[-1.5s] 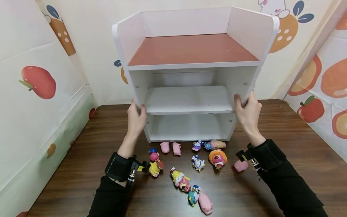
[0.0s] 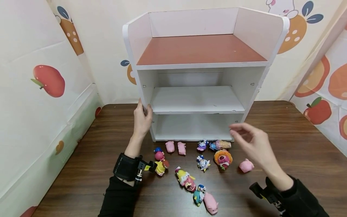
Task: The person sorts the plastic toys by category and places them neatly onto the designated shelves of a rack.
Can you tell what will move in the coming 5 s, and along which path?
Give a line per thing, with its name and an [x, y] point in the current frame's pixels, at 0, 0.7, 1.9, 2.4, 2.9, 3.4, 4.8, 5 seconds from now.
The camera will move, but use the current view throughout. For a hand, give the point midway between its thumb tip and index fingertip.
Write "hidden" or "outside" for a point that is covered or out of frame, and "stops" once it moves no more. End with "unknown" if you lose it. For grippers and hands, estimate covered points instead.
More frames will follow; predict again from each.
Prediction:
blue figurine with white horned hood: [203, 163] [203, 163] [205, 163] [206, 165] [204, 164] [206, 163] [222, 142] [229, 132]
right hand: [232, 131] [203, 158] [208, 166] [210, 168] [203, 165] [203, 164] [222, 145] [227, 136]

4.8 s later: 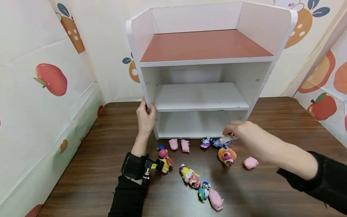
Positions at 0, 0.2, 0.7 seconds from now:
blue figurine with white horned hood: [228, 140] [235, 130] hidden
right hand: [227, 143] [232, 133] unknown

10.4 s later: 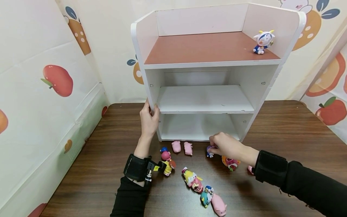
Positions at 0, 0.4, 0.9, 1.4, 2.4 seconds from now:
blue figurine with purple hat: [210, 151] [210, 151] [211, 151] [211, 151] [215, 132]
right hand: [212, 152] [211, 151] [209, 154] [209, 153] [211, 136]

